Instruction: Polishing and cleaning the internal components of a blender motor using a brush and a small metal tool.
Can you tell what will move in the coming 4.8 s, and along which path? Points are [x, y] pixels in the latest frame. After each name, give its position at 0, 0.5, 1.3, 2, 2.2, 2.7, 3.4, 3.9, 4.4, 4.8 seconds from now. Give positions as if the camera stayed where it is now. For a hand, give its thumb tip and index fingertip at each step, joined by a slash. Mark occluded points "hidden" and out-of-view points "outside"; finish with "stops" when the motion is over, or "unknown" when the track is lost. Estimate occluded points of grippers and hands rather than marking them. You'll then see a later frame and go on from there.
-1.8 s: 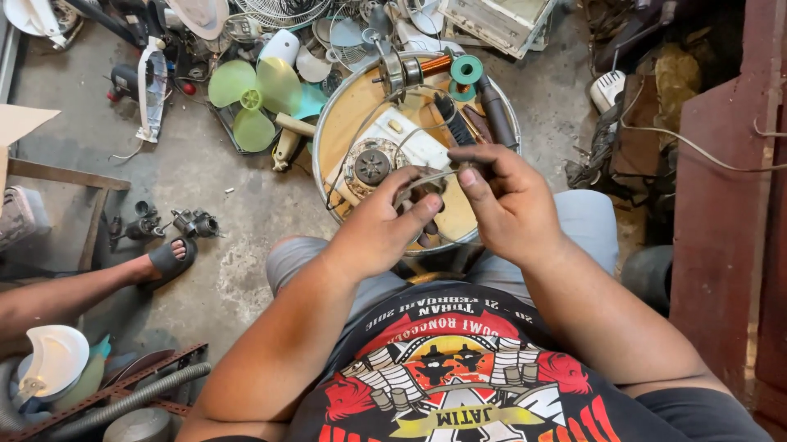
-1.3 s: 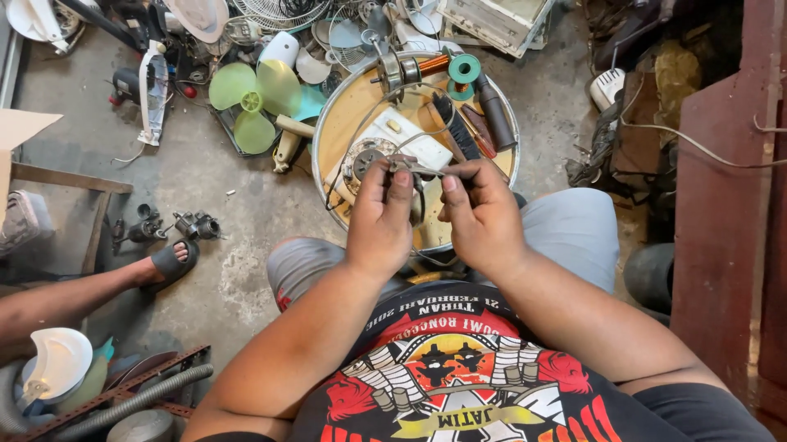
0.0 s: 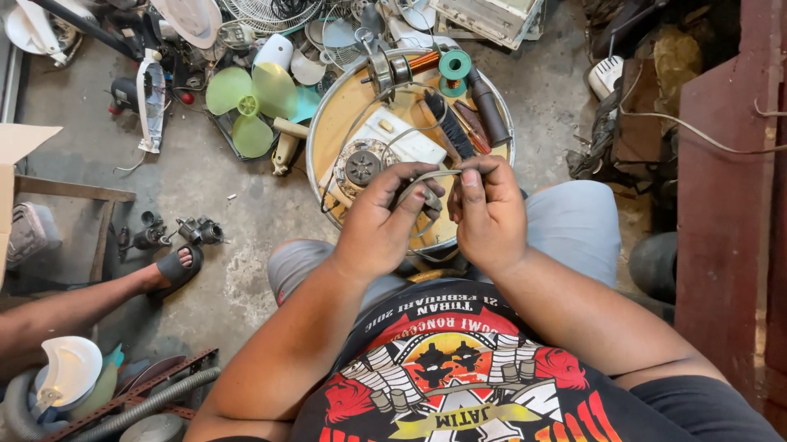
gray power cord with plug: [433, 180] [416, 178] [412, 207] [424, 201] [428, 202] [430, 202] [444, 196] [427, 198] [442, 209] [438, 223]
left hand: [418, 187]/[434, 168] [390, 176]/[398, 152] [421, 207]/[423, 164] [403, 195]/[415, 206] [412, 196]/[417, 205] [410, 195]/[417, 209] [421, 192]/[419, 210] [389, 180]/[403, 195] [422, 214]/[423, 224] [407, 215]/[419, 224]
right hand: [473, 173]/[460, 172] [449, 194]/[443, 181] [420, 206]/[402, 195] [432, 198]/[429, 188] [434, 201]/[435, 193] [460, 207]/[427, 189] [481, 185]/[462, 195] [449, 217]/[468, 159] [444, 207]/[436, 185] [464, 217]/[440, 227]

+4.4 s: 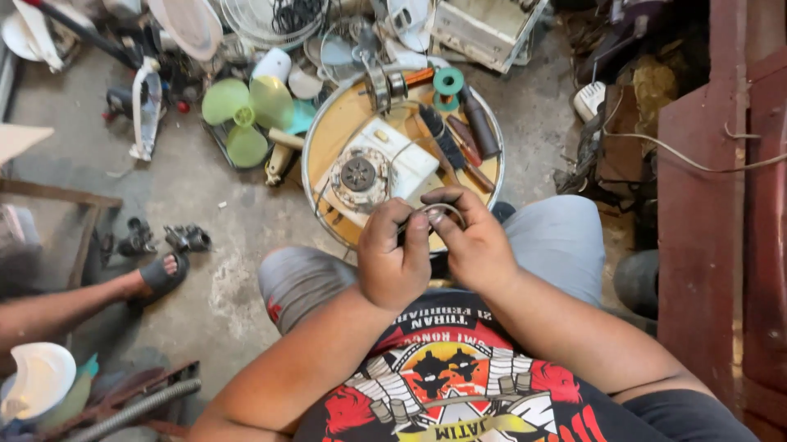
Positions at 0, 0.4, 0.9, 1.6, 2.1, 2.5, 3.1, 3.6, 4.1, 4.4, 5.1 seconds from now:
gray power cord with plug: [435, 212] [431, 226] [423, 238] [415, 236] [418, 230] [417, 234] [409, 220] [415, 215] [420, 206] [412, 224] [405, 219]
left hand: [416, 215]/[417, 226] [402, 215]/[414, 225] [426, 247]/[419, 235] [400, 222]/[383, 232] [417, 226]/[403, 212] [407, 217]/[387, 221] [397, 198]/[380, 210] [412, 213]/[386, 213] [417, 200]/[395, 216] [415, 196]/[394, 214] [389, 188]/[380, 218]
right hand: [437, 212]/[430, 191] [457, 221]/[433, 232] [431, 236]/[441, 254] [427, 236]/[415, 245] [436, 224]/[441, 251] [433, 225]/[425, 244] [445, 212]/[432, 197] [457, 203]/[449, 203] [456, 203]/[447, 171] [412, 219]/[418, 187] [414, 218]/[404, 204]

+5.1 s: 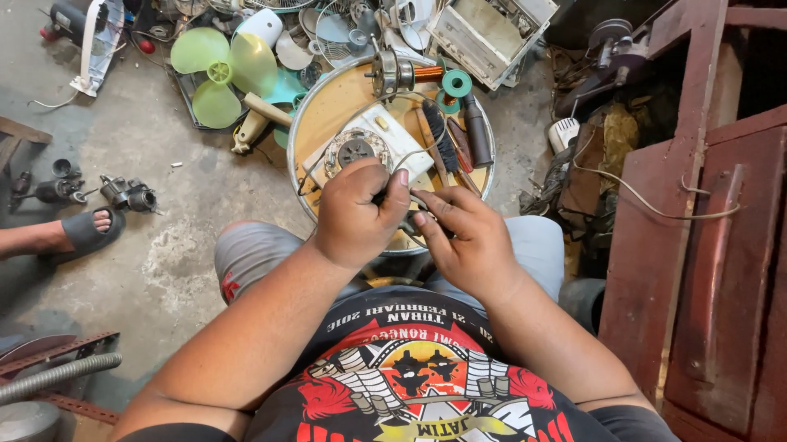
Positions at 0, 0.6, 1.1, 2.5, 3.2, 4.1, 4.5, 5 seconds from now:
gray power cord with plug: [412, 209] [426, 201] [439, 203] [430, 196] [423, 197] [414, 208] [416, 207] [407, 208]
left hand: [404, 174]/[384, 203] [415, 189]/[416, 176] [435, 228]/[447, 170] [424, 191]/[422, 170] [407, 165]/[417, 160] [384, 180]/[384, 198] [396, 177]/[387, 194] [403, 198]/[402, 176]
right hand: [420, 209]/[413, 193] [442, 196]/[436, 193] [455, 189]/[450, 188] [450, 195]/[445, 190] [455, 205]/[449, 174] [404, 235]/[425, 184] [408, 233]/[412, 210] [410, 237]/[412, 218]

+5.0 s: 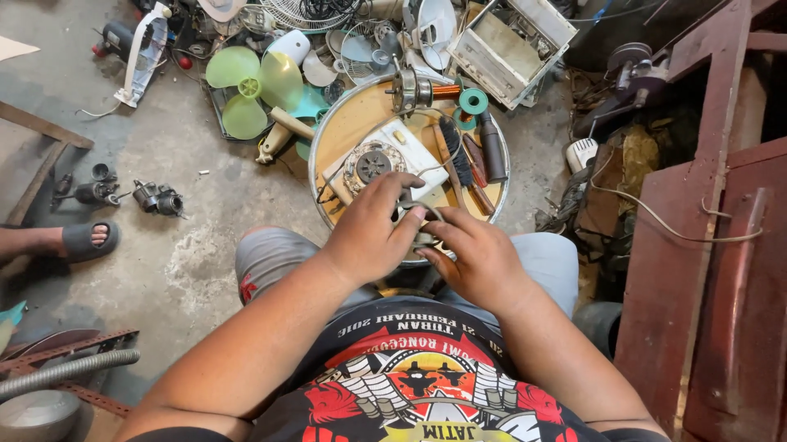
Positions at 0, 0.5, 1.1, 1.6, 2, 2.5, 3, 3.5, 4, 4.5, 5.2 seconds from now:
gray power cord with plug: [421, 216] [436, 217] [457, 223] [468, 204] [447, 190] [425, 182] [435, 183] [445, 209] [455, 198] stops
left hand: [417, 207]/[417, 186] [436, 193]/[413, 215] [460, 207]/[437, 213] [460, 185]/[437, 205] [435, 169]/[422, 194] [389, 139]/[412, 159] [402, 157]/[423, 169] [463, 236]/[438, 193] [465, 205]/[445, 195] [457, 197]/[447, 194] [433, 157]/[438, 197]
right hand: [423, 245]/[425, 226] [435, 243]/[432, 221] [453, 221]/[447, 218] [483, 221]/[477, 199] [479, 192]/[479, 184] [438, 210]/[450, 176] [458, 201]/[462, 174] [452, 218]/[452, 196] [483, 201]/[466, 180] [475, 202]/[453, 217] [481, 199]/[451, 194]

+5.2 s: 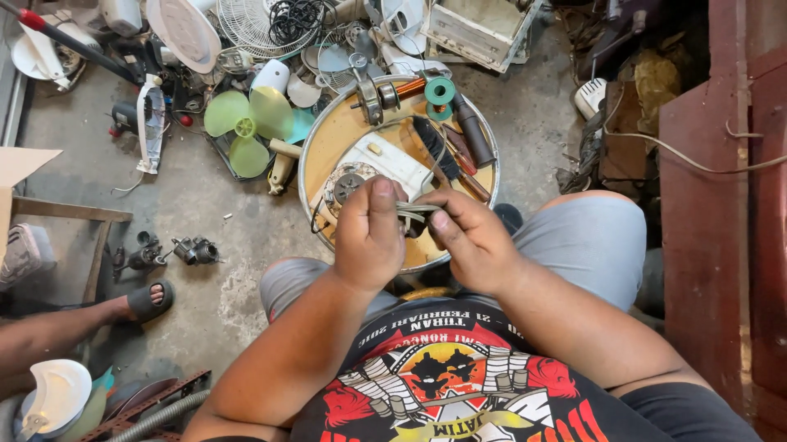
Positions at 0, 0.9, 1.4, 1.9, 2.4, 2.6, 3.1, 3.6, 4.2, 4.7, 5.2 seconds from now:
gray power cord with plug: [416, 212] [407, 204] [395, 210] [398, 214] [398, 208] [397, 208] [411, 201] [418, 210] [418, 217] [388, 230] [388, 205]
left hand: [379, 181]/[400, 215] [371, 165]/[399, 193] [353, 180]/[366, 216] [346, 173]/[372, 207] [336, 169]/[368, 205] [329, 168]/[365, 201] [353, 170]/[376, 177] [370, 192]/[397, 202] [373, 201]/[392, 208] [410, 237]/[378, 202] [391, 193]/[399, 178]
right hand: [440, 209]/[413, 208] [429, 198]/[414, 185] [423, 212]/[404, 200] [425, 217]/[412, 194] [435, 205]/[426, 197] [445, 209]/[430, 202] [431, 218]/[440, 178] [419, 224]/[426, 194] [419, 222]/[420, 208] [401, 255]/[386, 206] [401, 229]/[408, 176]

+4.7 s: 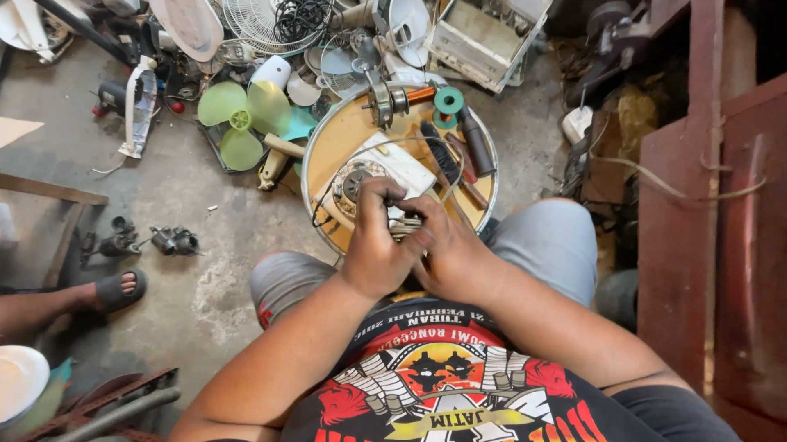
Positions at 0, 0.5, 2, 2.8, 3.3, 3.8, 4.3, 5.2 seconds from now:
gray power cord with plug: [405, 225] [406, 201] [367, 165] [400, 181] [402, 200] [404, 200] [402, 194] [390, 188]
left hand: [429, 231]/[396, 197] [411, 188]/[420, 176] [351, 154]/[355, 146] [393, 186]/[409, 177] [442, 232]/[411, 183] [439, 227]/[413, 190] [423, 198]/[414, 175] [382, 149]/[390, 157]
right hand: [412, 251]/[404, 201] [415, 225]/[428, 174] [399, 230]/[396, 227] [408, 222]/[419, 215] [400, 215]/[400, 195] [406, 205]/[406, 194] [429, 177]/[417, 168] [413, 200]/[409, 177]

